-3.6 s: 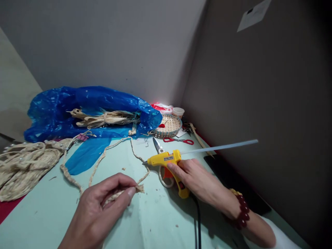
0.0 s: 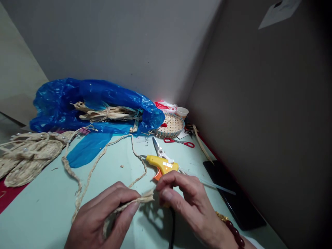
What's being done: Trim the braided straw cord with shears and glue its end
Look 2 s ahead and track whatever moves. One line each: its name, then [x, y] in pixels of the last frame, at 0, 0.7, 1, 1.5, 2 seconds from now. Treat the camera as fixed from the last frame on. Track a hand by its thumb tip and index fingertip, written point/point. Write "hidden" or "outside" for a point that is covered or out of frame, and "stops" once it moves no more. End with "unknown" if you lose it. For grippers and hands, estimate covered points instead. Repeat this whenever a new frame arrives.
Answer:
braided straw cord: [139, 200] [144, 202] [144, 203] [146, 205] [119, 175]
left hand: [134, 203]/[144, 203] [145, 201]/[142, 206] [147, 201]/[144, 207] [151, 200]/[147, 204] [122, 171]/[120, 174]
right hand: [160, 189]/[159, 198] [149, 206]/[148, 205] [147, 210]/[148, 203] [152, 205]/[151, 210] [161, 180]/[172, 183]

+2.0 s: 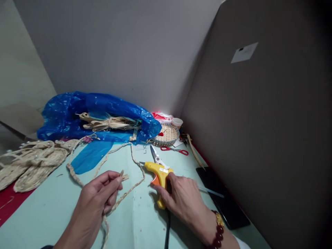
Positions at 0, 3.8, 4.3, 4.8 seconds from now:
yellow hot glue gun: [161, 174] hidden hidden [154, 193]
braided straw cord: [122, 178] [110, 174] stops
left hand: [125, 175]/[122, 178] [115, 173]/[112, 172] stops

